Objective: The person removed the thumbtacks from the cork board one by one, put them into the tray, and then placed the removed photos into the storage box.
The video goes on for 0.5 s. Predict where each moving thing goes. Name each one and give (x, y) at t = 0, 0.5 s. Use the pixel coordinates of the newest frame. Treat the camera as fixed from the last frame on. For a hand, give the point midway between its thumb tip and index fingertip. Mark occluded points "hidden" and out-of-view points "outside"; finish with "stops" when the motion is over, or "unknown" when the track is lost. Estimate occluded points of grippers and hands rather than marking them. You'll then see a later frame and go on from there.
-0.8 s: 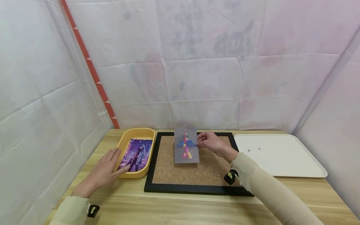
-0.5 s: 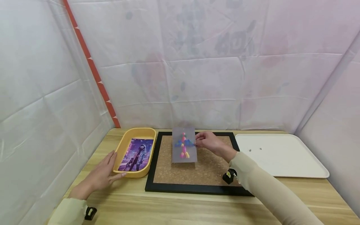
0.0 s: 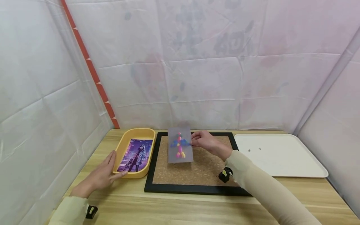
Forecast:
right hand: (193, 143) (186, 141)

